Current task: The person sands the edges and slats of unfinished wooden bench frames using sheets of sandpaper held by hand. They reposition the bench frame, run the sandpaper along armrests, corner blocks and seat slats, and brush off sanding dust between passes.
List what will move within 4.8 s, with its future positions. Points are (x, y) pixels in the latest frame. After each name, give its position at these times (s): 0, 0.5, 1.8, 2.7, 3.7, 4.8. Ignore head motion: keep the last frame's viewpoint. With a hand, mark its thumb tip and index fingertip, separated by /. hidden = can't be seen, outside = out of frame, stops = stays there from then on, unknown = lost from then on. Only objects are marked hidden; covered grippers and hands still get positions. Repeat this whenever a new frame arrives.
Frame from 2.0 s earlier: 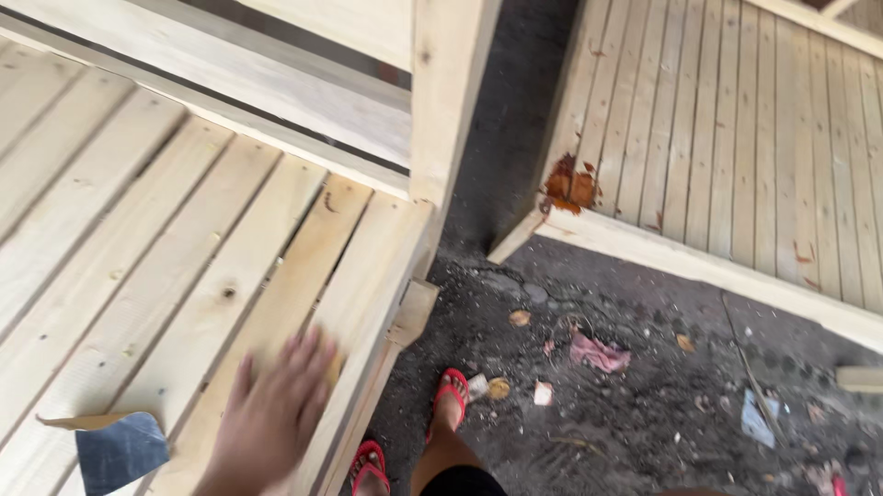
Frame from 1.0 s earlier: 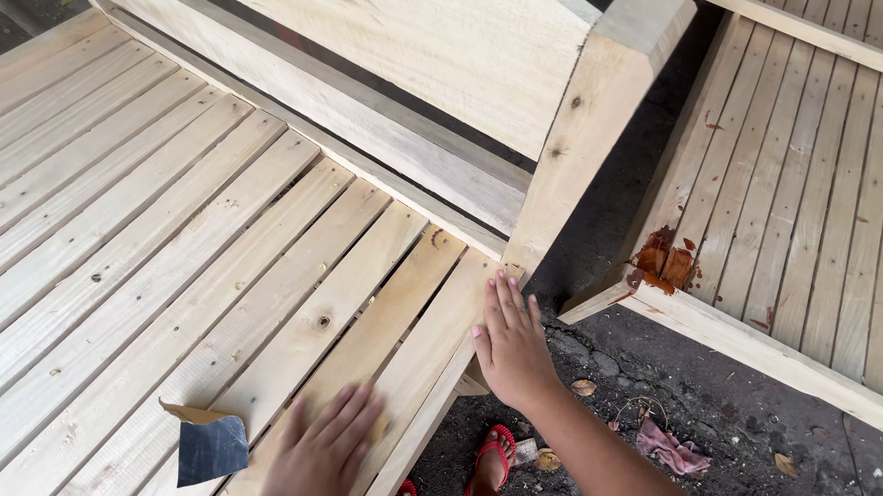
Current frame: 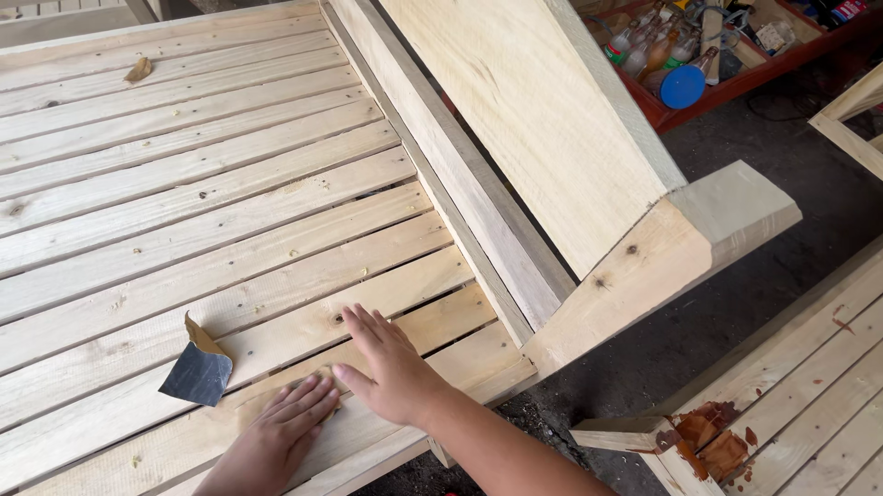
folded gray sandpaper strip: (312, 390) (428, 325) (554, 310) (706, 228) (789, 213) (788, 233)
left hand: (320, 432)/(337, 393) (433, 355)/(447, 330) (498, 228)/(496, 248) (649, 161)/(629, 152) (653, 167)/(627, 152) (669, 162)/(621, 163)
right hand: (339, 364)/(351, 305) (459, 336)/(474, 300) (545, 357)/(573, 294) (692, 242)/(711, 196) (746, 216)/(757, 166) (740, 256)/(744, 201)

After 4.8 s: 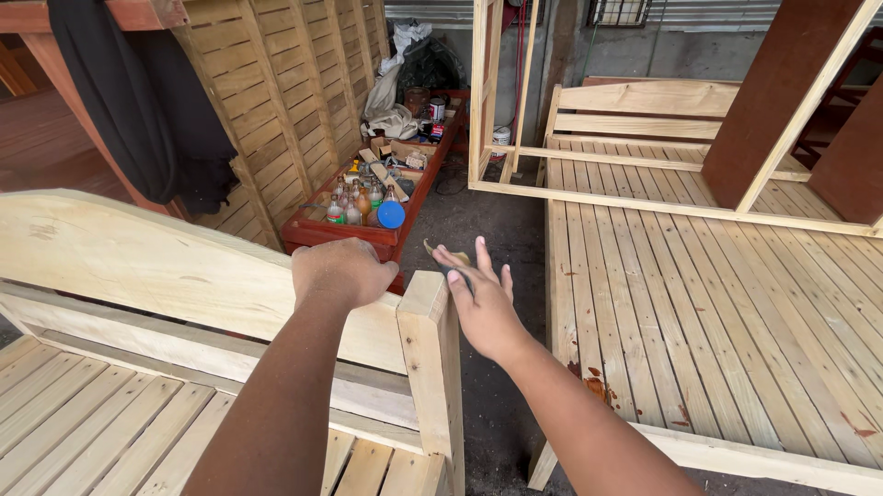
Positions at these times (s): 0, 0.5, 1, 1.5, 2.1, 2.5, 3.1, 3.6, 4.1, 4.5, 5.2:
folded gray sandpaper strip: (453, 265) (429, 287) (440, 267) (420, 288) (442, 252) (432, 252) (430, 248) (430, 253) (420, 270) (421, 267) (448, 268)
right hand: (445, 287)/(430, 263) (436, 299)/(417, 277) (441, 289)/(426, 271) (419, 316)/(405, 284) (432, 282)/(433, 248) (421, 284)/(428, 250) (429, 270)/(425, 237) (430, 272)/(423, 242) (426, 273)/(415, 245) (429, 278)/(421, 245) (448, 289)/(458, 253)

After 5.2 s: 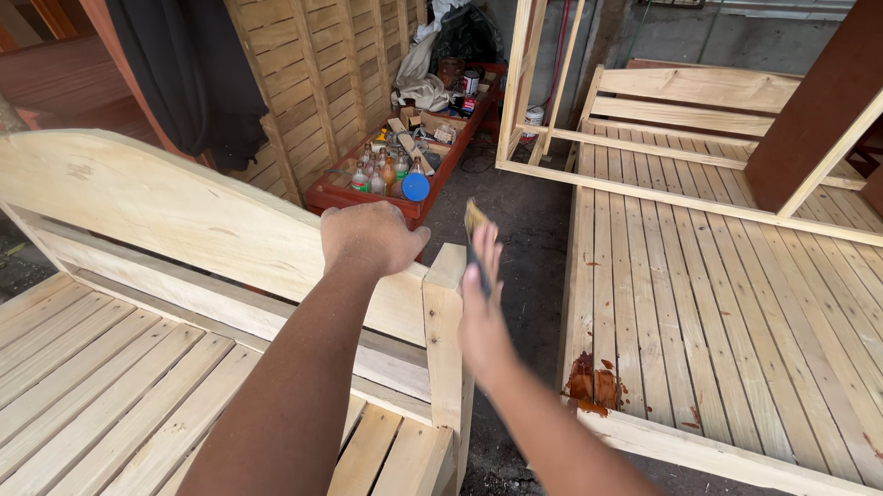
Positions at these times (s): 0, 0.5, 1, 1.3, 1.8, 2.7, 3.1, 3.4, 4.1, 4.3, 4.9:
folded gray sandpaper strip: (477, 244) (474, 312) (473, 246) (456, 265) (457, 228) (439, 245) (442, 242) (472, 223) (475, 223) (454, 257) (474, 226)
left hand: (420, 235)/(394, 252) (421, 240)/(401, 253) (415, 232)/(398, 251) (418, 230)/(400, 246) (416, 224)/(396, 240) (399, 219)/(386, 229) (400, 211)/(387, 224) (401, 209)/(387, 228) (407, 220)/(397, 236) stops
right hand: (476, 266)/(489, 230) (465, 307)/(483, 267) (474, 268)/(465, 225) (464, 275)/(448, 235) (451, 251)/(433, 237) (431, 269)/(415, 255) (445, 261)/(434, 227) (462, 251)/(473, 215) (470, 249)/(466, 216) (459, 264)/(456, 225) (469, 241)/(464, 212)

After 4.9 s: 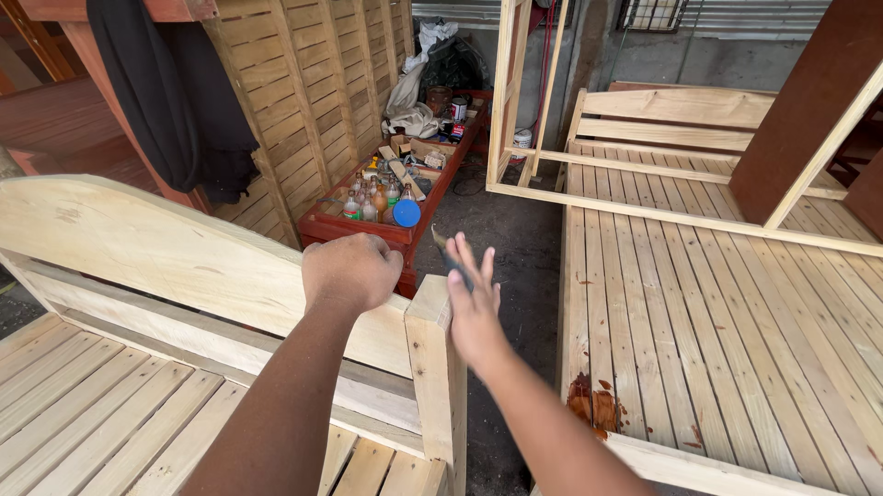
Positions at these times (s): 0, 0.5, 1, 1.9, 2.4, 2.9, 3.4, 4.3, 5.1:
folded gray sandpaper strip: (454, 260) (427, 268) (449, 279) (441, 278) (426, 282) (412, 284) (381, 282) (387, 269) (438, 285)
left hand: (387, 256)/(381, 274) (387, 254)/(381, 268) (380, 260)/(375, 271) (374, 258)/(371, 267) (365, 255)/(365, 259) (337, 275)/(279, 274) (335, 320)/(298, 293) (353, 325)/(313, 294) (412, 305)/(396, 282)
right hand: (448, 276)/(444, 247) (430, 284)/(421, 271) (455, 276)/(450, 293) (435, 272)/(415, 272) (433, 287)/(409, 284) (415, 293)/(376, 275) (377, 289)/(335, 276) (380, 274)/(331, 275) (426, 266)/(410, 263)

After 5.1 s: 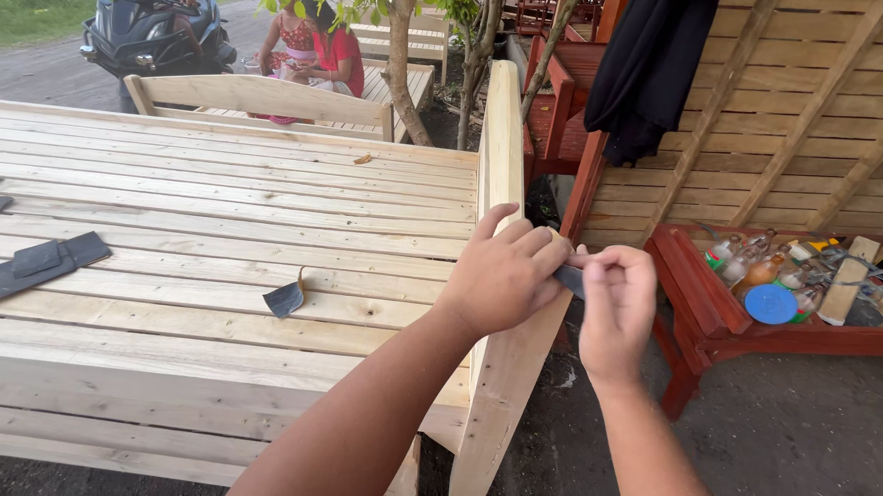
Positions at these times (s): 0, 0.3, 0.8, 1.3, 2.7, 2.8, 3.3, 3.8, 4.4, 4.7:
folded gray sandpaper strip: (570, 278) (560, 261) (578, 245) (591, 229) (373, 320) stops
curled gray sandpaper with tan back: (286, 296) (286, 296) (286, 296) (286, 296) (371, 247) (394, 239) (496, 220) (524, 191) (547, 235) (540, 194)
left hand: (549, 279)/(560, 253) (545, 274)/(552, 241) (569, 257)/(570, 231) (590, 240)/(567, 248) (371, 269)/(374, 258) (390, 245)/(400, 243) (513, 231)/(506, 202) (518, 206)/(517, 181) (525, 240)/(546, 222) (525, 207)/(551, 194)
right hand: (599, 272)/(598, 263) (614, 253)/(566, 240) (608, 263)/(583, 251) (611, 268)/(582, 255) (407, 322)/(410, 296) (410, 322)/(412, 299) (584, 271)/(577, 252) (573, 260)/(553, 251) stops

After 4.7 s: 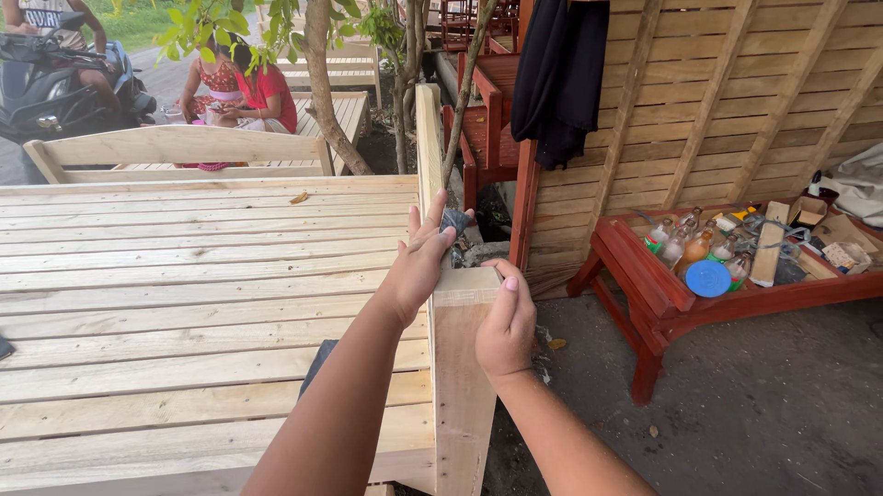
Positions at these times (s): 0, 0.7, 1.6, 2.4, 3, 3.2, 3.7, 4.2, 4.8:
curled gray sandpaper with tan back: (454, 220) (455, 276) (487, 269) (521, 288) (447, 301) (515, 297) (471, 292) (415, 292) (464, 304)
left hand: (452, 230)/(478, 212) (448, 292)/(459, 252) (478, 289)/(484, 271) (515, 304)/(530, 274) (465, 317)/(489, 294) (517, 316)/(534, 292) (494, 329)/(524, 308) (464, 334)/(499, 321) (496, 327)/(524, 318)
right hand: (512, 278)/(486, 267) (516, 283)/(491, 271) (526, 284)/(498, 272) (521, 287)/(504, 276) (530, 296)/(509, 287) (511, 302)/(524, 291) (551, 312)/(551, 305) (577, 333)/(557, 312) (577, 330)/(559, 307)

